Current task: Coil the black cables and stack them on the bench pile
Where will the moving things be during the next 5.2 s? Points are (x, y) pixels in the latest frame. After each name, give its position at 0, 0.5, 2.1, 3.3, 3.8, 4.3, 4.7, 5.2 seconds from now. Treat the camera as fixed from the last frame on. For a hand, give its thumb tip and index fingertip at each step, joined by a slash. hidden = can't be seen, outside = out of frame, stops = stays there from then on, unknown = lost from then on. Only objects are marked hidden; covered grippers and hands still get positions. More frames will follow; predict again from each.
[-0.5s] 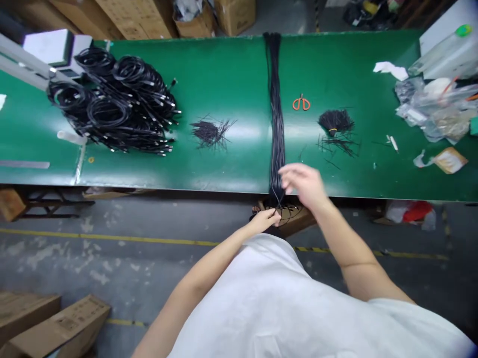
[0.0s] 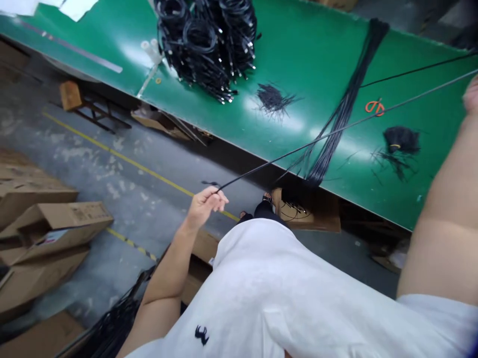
black cable: (336, 130) (227, 193) (259, 175) (257, 182) (178, 171) (252, 184) (202, 180) (250, 190)
left hand: (220, 192)/(224, 198) (179, 217)/(184, 220) (256, 180)/(259, 183) (239, 169)/(254, 170) (131, 164)/(147, 147) (245, 191)/(252, 200) (167, 166)/(180, 155) (230, 182)/(243, 190)

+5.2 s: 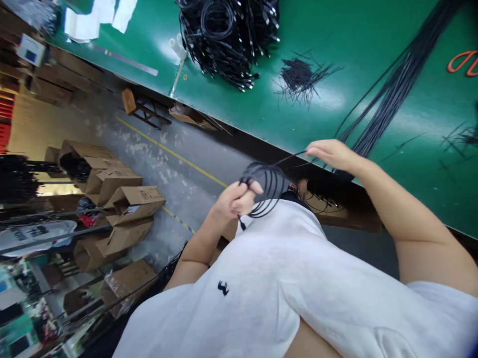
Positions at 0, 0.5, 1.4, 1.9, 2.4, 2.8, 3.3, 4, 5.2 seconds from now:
black cable: (264, 187) (238, 173) (197, 170) (182, 184) (206, 186) (257, 191) (233, 186) (226, 181) (244, 195)
left hand: (246, 179)/(258, 186) (254, 173)/(260, 173) (155, 165)/(162, 154) (156, 178)/(157, 175) (196, 173)/(204, 175) (252, 199)/(263, 203) (203, 177)/(213, 169) (240, 180)/(248, 179) (222, 180)/(226, 195)
right hand: (311, 151)/(310, 159) (284, 200)/(290, 202) (342, 153)/(349, 161) (321, 147)/(321, 162) (287, 199)/(300, 203) (271, 160)/(281, 169) (305, 163)/(305, 167) (284, 201)/(296, 200) (253, 194)/(257, 190)

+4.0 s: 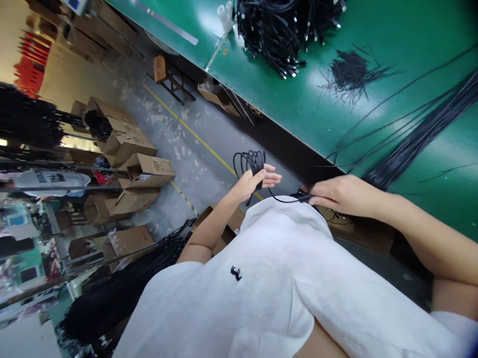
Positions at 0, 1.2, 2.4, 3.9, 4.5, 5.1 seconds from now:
black cable: (251, 167) (265, 185) (290, 154) (291, 130) (280, 156) (292, 121)
left hand: (268, 169)/(273, 170) (246, 166)/(248, 181) (280, 144)/(279, 161) (289, 134)/(293, 131) (294, 145)/(285, 149) (299, 128)/(313, 117)
right hand: (309, 200)/(319, 202) (274, 186)/(276, 183) (342, 117)/(342, 120) (289, 136)/(285, 137) (290, 150)/(290, 156) (308, 124)/(304, 126)

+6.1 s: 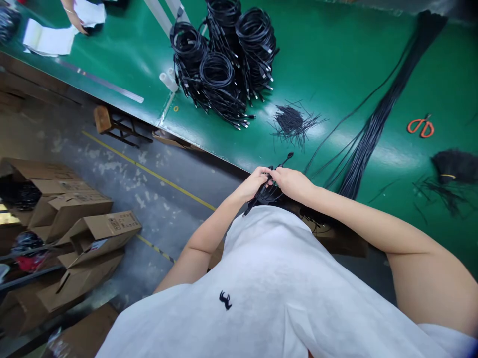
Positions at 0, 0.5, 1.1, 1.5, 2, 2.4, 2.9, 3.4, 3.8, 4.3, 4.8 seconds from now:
black cable: (267, 191) (265, 192) (276, 172) (279, 163) (294, 155) (289, 172) (282, 142) (257, 118) (227, 88) (222, 81) (222, 70)
left hand: (268, 179)/(271, 172) (270, 183)/(269, 176) (272, 173)/(273, 166) (278, 174)/(279, 165) (290, 185)/(294, 177) (297, 170)/(298, 171) (284, 133)/(279, 143) (245, 105)/(246, 104) (210, 79)/(208, 71) (207, 79)/(207, 72) (270, 180)/(274, 179)
right hand: (274, 180)/(271, 176) (269, 184)/(269, 182) (273, 170)/(275, 169) (282, 169)/(282, 171) (290, 168)/(289, 169) (292, 169)/(290, 170) (285, 154)/(287, 148) (259, 146)/(254, 135) (274, 182)/(271, 179) (273, 192)/(273, 196) (292, 205)/(291, 210)

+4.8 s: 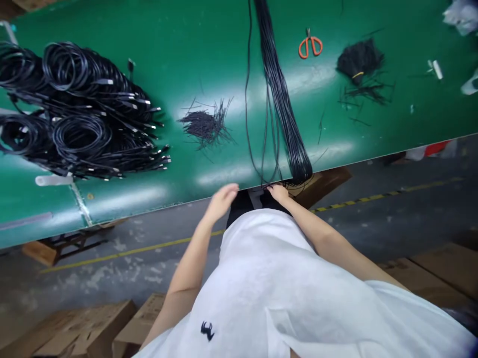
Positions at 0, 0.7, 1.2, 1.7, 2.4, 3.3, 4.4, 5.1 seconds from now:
black cable: (275, 164) (279, 186) (215, 125) (248, 223) (250, 235) (269, 251) (195, 272) (215, 254)
left hand: (230, 192)/(233, 187) (263, 219)/(260, 223) (228, 238)/(233, 242) (213, 242)/(219, 242) (230, 248)/(239, 259) (268, 262)/(274, 253) (154, 298)/(163, 281) (172, 290)/(179, 278)
right hand: (269, 188)/(273, 190) (308, 156)/(306, 154) unknown

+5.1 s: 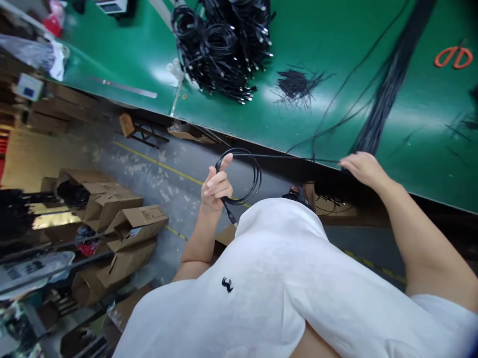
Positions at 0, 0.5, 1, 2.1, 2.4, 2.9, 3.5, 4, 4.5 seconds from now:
black cable: (240, 175) (271, 188) (230, 174) (227, 173) (272, 178) (245, 175) (261, 176) (268, 185) (255, 183)
left hand: (209, 162)/(219, 157) (272, 191)/(275, 198) (238, 168)/(244, 161) (219, 156)/(225, 160) (276, 188)/(281, 193) (216, 164)/(227, 156) (274, 185)/(277, 187) (272, 195)/(270, 203) (246, 176)/(247, 186)
right hand: (335, 164)/(337, 171) (283, 180)/(290, 183) (311, 197)/(315, 199) unknown

